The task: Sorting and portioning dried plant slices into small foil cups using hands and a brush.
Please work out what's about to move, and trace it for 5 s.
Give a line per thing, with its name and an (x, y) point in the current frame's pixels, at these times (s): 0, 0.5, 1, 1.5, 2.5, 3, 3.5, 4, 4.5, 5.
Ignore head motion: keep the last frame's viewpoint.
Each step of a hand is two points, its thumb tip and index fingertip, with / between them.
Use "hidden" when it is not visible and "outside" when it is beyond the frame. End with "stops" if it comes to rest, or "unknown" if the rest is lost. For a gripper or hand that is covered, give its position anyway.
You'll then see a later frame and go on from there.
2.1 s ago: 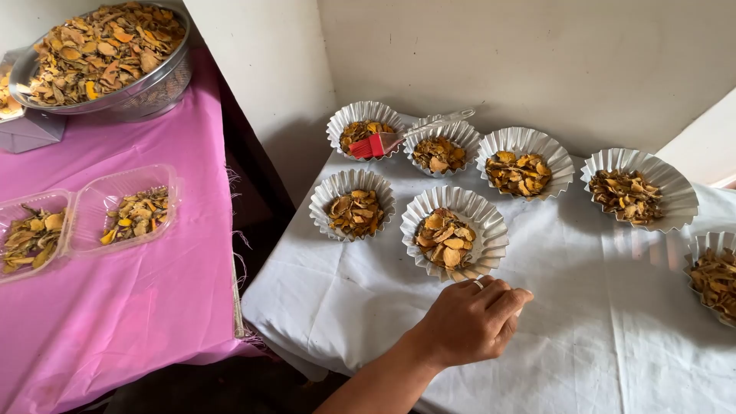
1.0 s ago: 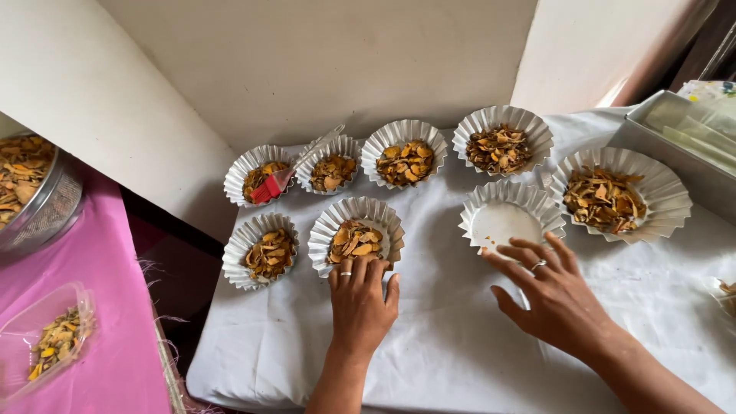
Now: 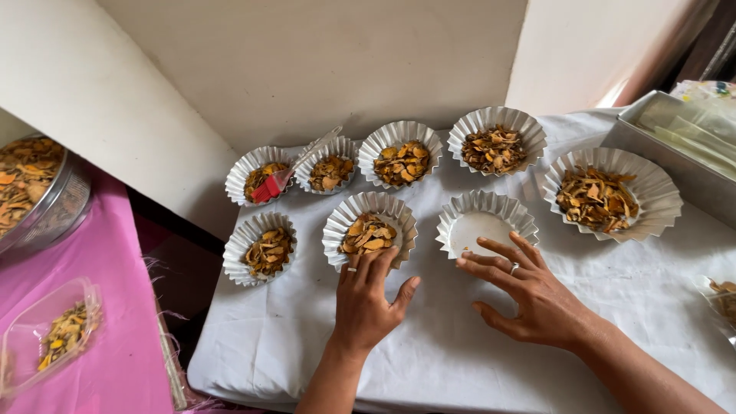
red silicone brush with clear handle: (293, 168) (304, 152) (332, 181) (384, 235) (359, 259) (321, 251) (267, 235) (271, 235) (272, 232) (323, 229)
clear plastic bag of dried slices: (722, 306) (722, 306) (722, 306) (722, 306) outside hidden hidden hidden hidden hidden
left hand: (416, 277)/(396, 251) (306, 166)/(289, 158) (279, 145)/(274, 142) (403, 243)/(404, 235) (408, 239)/(404, 221) (376, 223)/(369, 206) (306, 202)/(300, 191) (307, 201)/(295, 191) (313, 199)/(306, 191) (359, 209)/(359, 202)
right hand: (479, 306)/(459, 262) (473, 294)/(466, 255) (471, 295)/(464, 262) (466, 321)/(472, 238) (728, 306)/outside unknown

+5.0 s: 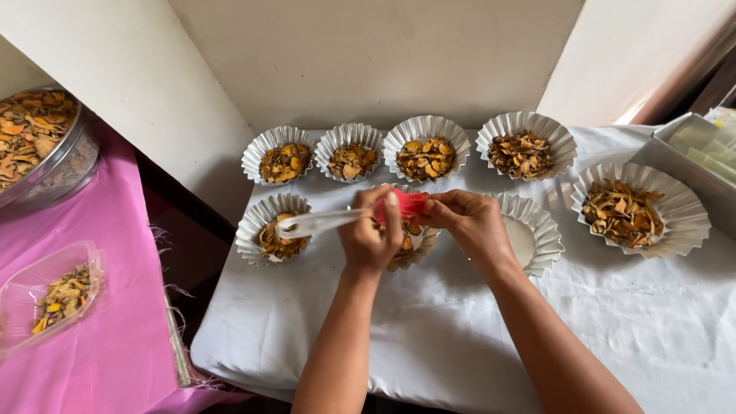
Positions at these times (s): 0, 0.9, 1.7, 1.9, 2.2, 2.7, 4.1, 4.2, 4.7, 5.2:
red silicone brush with clear handle: (354, 215) (319, 210) (329, 204) (334, 205) (324, 210) (346, 221) (367, 209) (353, 214) (359, 204) (348, 203)
heart-shaped dried slice: (427, 205) (536, 232) stops
round dried slice: hidden hidden hidden hidden (438, 197) (448, 203) (459, 205) (453, 201) (534, 249) (528, 245)
left hand: (393, 199)/(392, 192) (361, 188)/(357, 181) (372, 189)/(369, 183) (379, 191)/(376, 186) (370, 192)/(370, 184) (396, 202)/(392, 189) (409, 199)/(406, 191) (404, 199)/(401, 190) (403, 197)/(399, 188) (394, 191)/(389, 183)
right hand: (424, 202)/(423, 198) (388, 256)/(390, 249) (424, 244)/(430, 240) (434, 240)/(436, 235) (437, 214)/(437, 191) (433, 202)/(429, 194) (445, 208)/(444, 200) (452, 207)/(448, 199) (551, 235)/(550, 243) (486, 207)/(488, 205)

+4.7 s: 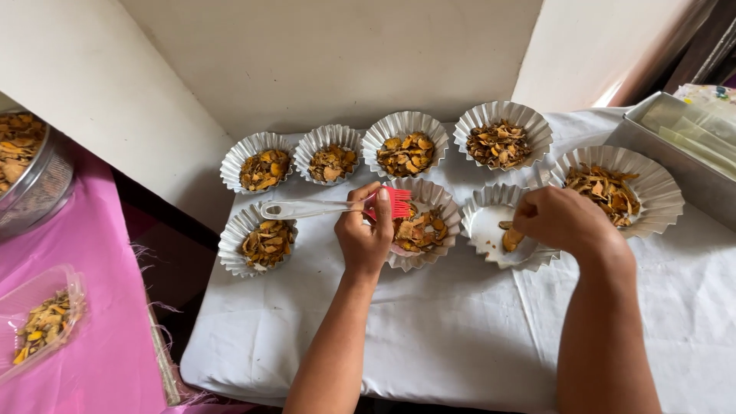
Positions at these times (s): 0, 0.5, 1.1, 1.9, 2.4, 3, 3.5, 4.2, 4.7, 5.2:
red silicone brush with clear handle: (338, 206) (327, 206) (319, 210) (322, 206) (333, 198) (321, 203) (326, 205) stops
fluted foil cup: (509, 227) (509, 227) (509, 227) (509, 227) (505, 217) (509, 212) stops
round dried slice: (512, 239) (505, 236) (497, 232) stops
oblong dried slice: hidden hidden hidden hidden hidden hidden hidden (419, 218) (533, 205) (511, 239)
left hand: (381, 195)/(378, 186) (372, 189)/(367, 182) (362, 190)/(358, 182) (366, 191)/(365, 183) (376, 191)/(374, 186) (368, 189)/(363, 182) (371, 190)/(366, 183) (365, 196)/(369, 186) stops
right hand: (532, 222)/(532, 230) (467, 198)/(469, 197) (404, 230)/(409, 216) (504, 226)/(513, 214) (503, 270)/(502, 224) (433, 232)/(435, 233) (421, 239)/(425, 230) (421, 216)/(412, 217) (533, 208)/(538, 199) (525, 194)/(527, 181)

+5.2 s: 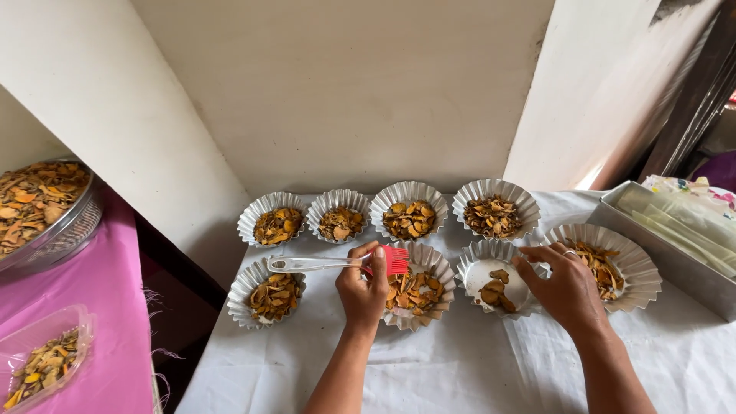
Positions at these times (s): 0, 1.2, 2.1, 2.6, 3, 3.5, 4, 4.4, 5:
red silicone brush with clear handle: (339, 262) (327, 258) (323, 259) (328, 254) (328, 254) (331, 273) (327, 260) (334, 257) (336, 250)
orange dried slice: hidden hidden hidden hidden hidden (413, 266) (456, 237) (468, 255) (484, 279)
left hand: (378, 255)/(377, 246) (366, 248)/(365, 243) (361, 245)/(360, 239) (366, 245)/(364, 239) (364, 243)/(362, 238) (373, 253)/(371, 244) (368, 247)/(366, 241) (375, 248)/(372, 243) (373, 248)/(372, 244)
right hand: (517, 262)/(520, 250) (529, 249)/(529, 247) (522, 255)/(522, 245) (449, 279)/(444, 268) (394, 280)/(395, 274) (413, 268)/(410, 264) (459, 243)/(460, 241) (427, 279)/(429, 267) (394, 307)/(399, 297)

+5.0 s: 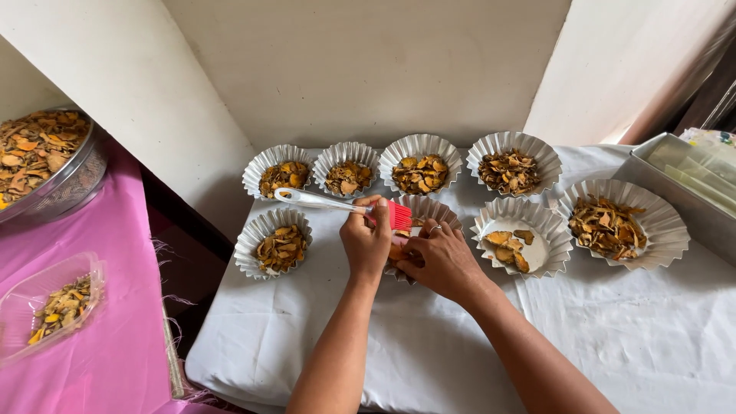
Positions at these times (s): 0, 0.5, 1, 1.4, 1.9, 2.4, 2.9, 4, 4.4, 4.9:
red silicone brush with clear handle: (344, 206) (331, 220) (345, 211) (345, 210) (330, 218) (334, 215) (341, 212) (350, 214) (346, 212) (352, 209)
orange dried slice: (398, 252) (424, 214) (472, 224) (513, 233) (513, 233) hidden hidden hidden hidden hidden
orange dried slice: hidden hidden hidden hidden (423, 217) (484, 204) (513, 231) hidden hidden hidden
right hand: (403, 265)/(408, 255) (427, 220)/(426, 228) (513, 231)/(534, 246) (419, 262)/(424, 244) (425, 225)/(421, 226) (477, 218)/(482, 216) (432, 252)/(425, 242) (440, 209)/(438, 206) (497, 217)/(502, 212) (431, 251)/(442, 242)

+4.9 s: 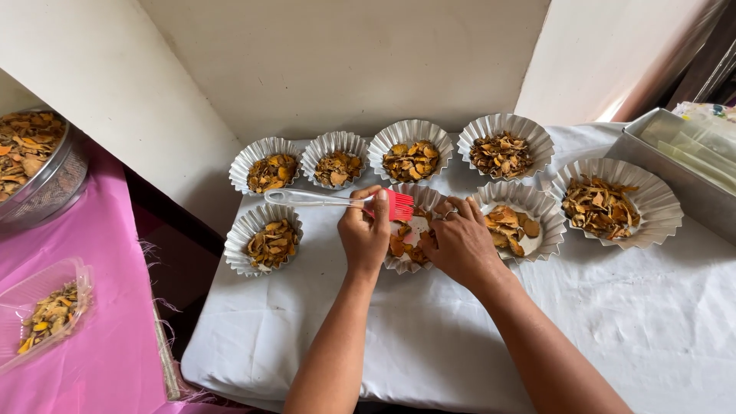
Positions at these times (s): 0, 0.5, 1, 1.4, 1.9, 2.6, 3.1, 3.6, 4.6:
red silicone brush with clear handle: (339, 201) (345, 201) (344, 202) (346, 203) (343, 203) (335, 214) (324, 208) (325, 207) (332, 211)
orange dried slice: hidden hidden hidden hidden hidden (421, 201) (462, 183) hidden hidden
left hand: (384, 195)/(381, 190) (387, 197)/(384, 193) (387, 199)/(384, 193) (389, 200)/(385, 196) (385, 199)/(382, 195) (376, 202)/(376, 195) (369, 196)/(369, 190) (371, 196)/(370, 191) (375, 199)/(378, 194)
right hand: (423, 240)/(434, 230) (422, 248)/(421, 232) (419, 251)/(432, 238) (421, 247)/(420, 239) (422, 251)/(426, 244) (421, 203)/(416, 202) (467, 195)/(464, 187) (521, 209)/(517, 216) (423, 212)/(418, 203)

